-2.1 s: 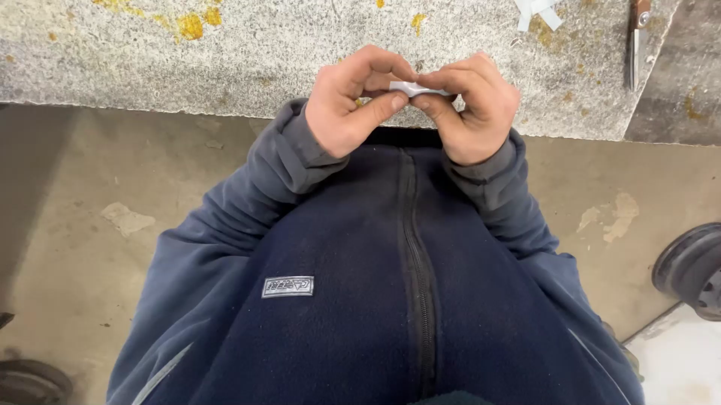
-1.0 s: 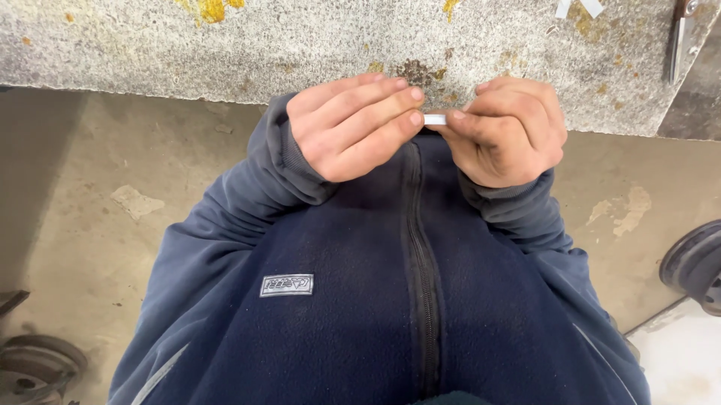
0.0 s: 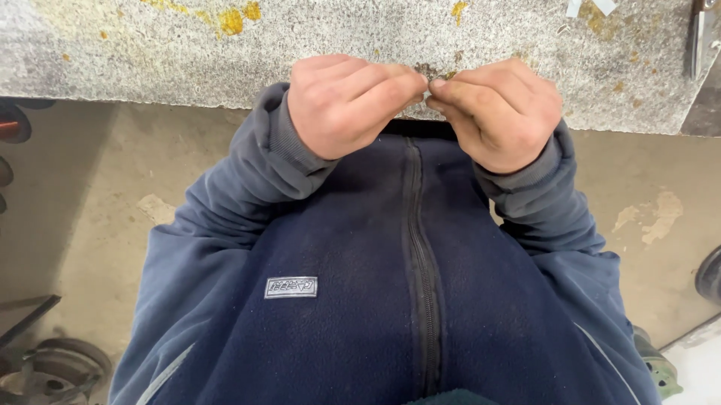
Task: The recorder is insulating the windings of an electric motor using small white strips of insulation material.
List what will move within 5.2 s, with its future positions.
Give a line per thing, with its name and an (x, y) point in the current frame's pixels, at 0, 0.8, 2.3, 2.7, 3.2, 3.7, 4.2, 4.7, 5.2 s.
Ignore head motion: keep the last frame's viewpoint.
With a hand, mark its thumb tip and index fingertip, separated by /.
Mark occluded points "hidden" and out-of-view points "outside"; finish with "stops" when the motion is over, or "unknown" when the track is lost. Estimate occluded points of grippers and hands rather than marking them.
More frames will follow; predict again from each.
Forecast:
white insulation strip: (427, 93) (373, 36) (416, 71) (407, 85) (403, 89) (405, 94) (407, 88) (409, 79) (403, 75)
left hand: (405, 91)/(409, 79) (330, 60)/(326, 35) (400, 80)/(405, 57) (382, 91)/(394, 79) (374, 89)/(386, 79) (376, 96)/(381, 90) (374, 88)/(377, 83) (380, 85)/(372, 66) (367, 76)/(389, 64)
right hand: (427, 95)/(439, 86) (417, 56)/(423, 43) (433, 81)/(435, 66) (414, 85)/(419, 76) (415, 87)/(416, 81) (425, 95)/(428, 90) (417, 94)/(440, 86) (417, 91)/(434, 64) (409, 80)/(416, 71)

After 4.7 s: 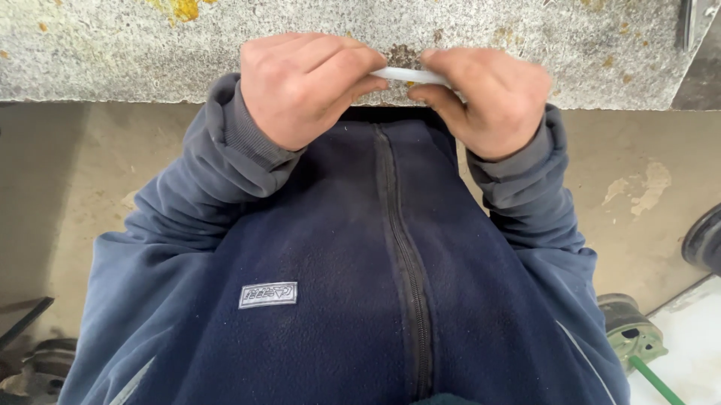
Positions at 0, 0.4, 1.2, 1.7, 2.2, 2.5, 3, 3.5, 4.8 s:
white insulation strip: hidden hidden hidden (399, 120) (400, 100) (402, 88) (405, 91) (398, 98) (418, 129)
left hand: (378, 82)/(369, 61) (362, 74)/(386, 60) outside (369, 82)/(373, 65) (395, 109)/(410, 65) (386, 84)/(398, 59) (392, 97)/(395, 53) (396, 104)/(402, 90) (391, 114)/(397, 104)
right hand: (416, 88)/(434, 58) (406, 77)/(414, 67) (411, 46)/outside (420, 119)/(400, 105) (409, 97)/(414, 86) (407, 91)/(417, 83) (405, 96)/(421, 79) (409, 97)/(423, 89) (428, 134)/(437, 130)

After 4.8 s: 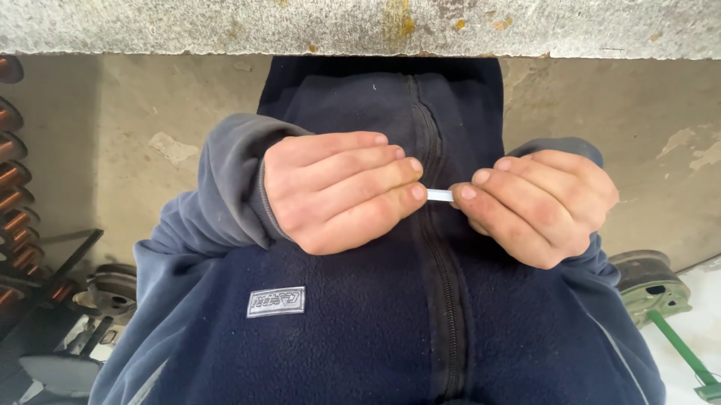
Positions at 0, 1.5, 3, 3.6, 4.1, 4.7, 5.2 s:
white insulation strip: (439, 196) (450, 161) (451, 174) (458, 179) (443, 167) (440, 167) outside
left hand: (405, 189)/(414, 178) (444, 172)/(449, 149) (419, 165)/(430, 164) (414, 167)/(425, 167) (428, 172)/(422, 156) (411, 168)/(425, 159) (223, 43)/(227, 40)
right hand: (452, 187)/(464, 188) (458, 161)/(465, 143) (449, 161)/(466, 160) (457, 166)/(489, 171) (446, 165)/(465, 154) (441, 162)/(447, 152) (467, 99)/(504, 58)

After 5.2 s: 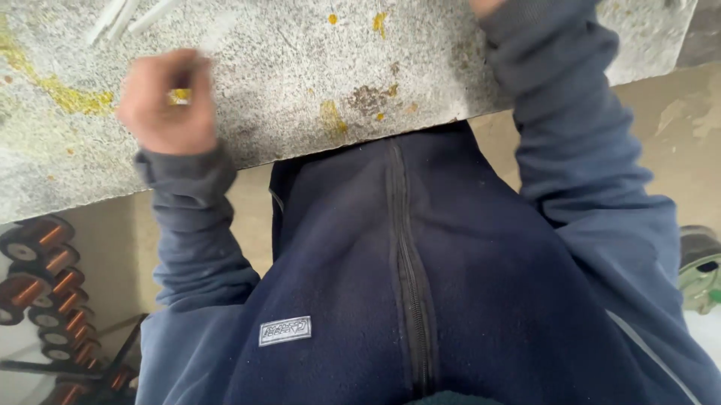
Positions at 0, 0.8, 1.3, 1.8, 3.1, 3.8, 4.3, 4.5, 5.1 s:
white insulation strip: hidden (410, 148) (387, 141) (374, 139) (372, 153) (381, 160) (387, 135) (386, 125) (371, 129)
left hand: (204, 68)/(204, 63) (338, 139)/(336, 127) (356, 143)/(360, 131) (355, 149)/(358, 128) (342, 157)/(349, 144) (336, 164)/(341, 153) (368, 153)/(357, 141) (378, 162)/(358, 142) (356, 138)/(352, 125)
right hand: (396, 63)/(410, 21) (428, 144)/(408, 137) (369, 147)/(375, 115) (376, 145)/(384, 127) (384, 146)/(388, 147) (391, 166)/(424, 157) (390, 140)/(401, 131) (389, 133)/(391, 118) (390, 133)/(387, 120)

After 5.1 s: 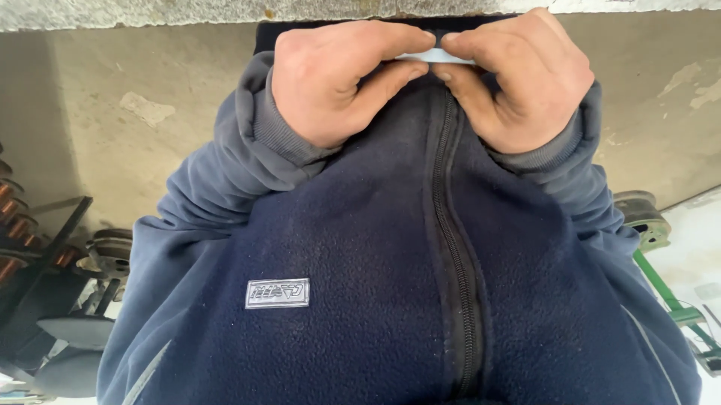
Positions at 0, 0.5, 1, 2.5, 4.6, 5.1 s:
white insulation strip: (435, 56) (437, 60) (438, 60) (440, 73) hidden hidden
white insulation strip: hidden hidden hidden hidden (413, 66) outside
left hand: (412, 67)/(417, 45) (419, 66)/(424, 44) (419, 67)/(419, 54) (401, 78)/(400, 62) outside outside
right hand: (451, 68)/(461, 48) (448, 69)/(458, 53) (449, 59)/(458, 56) (443, 87)/(474, 57) (436, 58)/(423, 42) (379, 18)/outside

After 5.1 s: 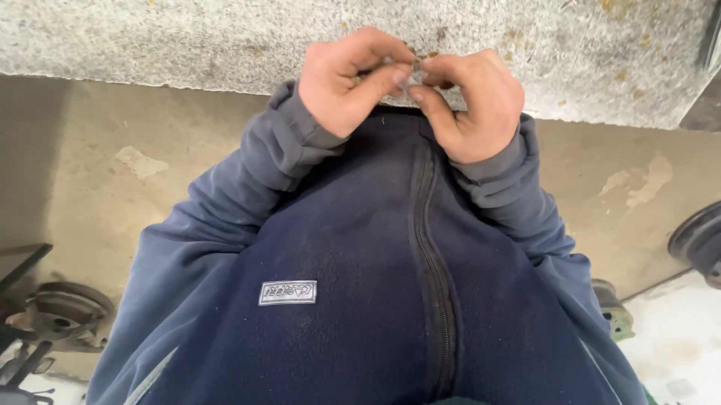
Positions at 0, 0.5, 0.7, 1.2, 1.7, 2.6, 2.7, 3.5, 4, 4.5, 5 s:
white insulation strip: (415, 74) (417, 81) (420, 86) (418, 92) (424, 119) (413, 110) (409, 108) (411, 130) (446, 109) (426, 93) (421, 100)
left hand: (402, 76)/(410, 62) (403, 82)/(411, 66) (404, 91)/(409, 75) (406, 89)/(404, 79) (386, 114)/(402, 96) (386, 112)/(397, 101) (390, 109)/(400, 95) (378, 127)/(389, 116) (422, 129)/(408, 111) (410, 107)/(422, 78) (416, 106)/(415, 89)
right hand: (410, 90)/(425, 69) (419, 92)/(432, 70) (423, 91)/(434, 70) (425, 93)/(429, 82) (418, 116)/(451, 121) (414, 114)/(433, 101) (413, 115)/(422, 105) (416, 139)/(440, 124) (430, 112)/(438, 101) (433, 107)/(443, 88) (424, 107)/(436, 91)

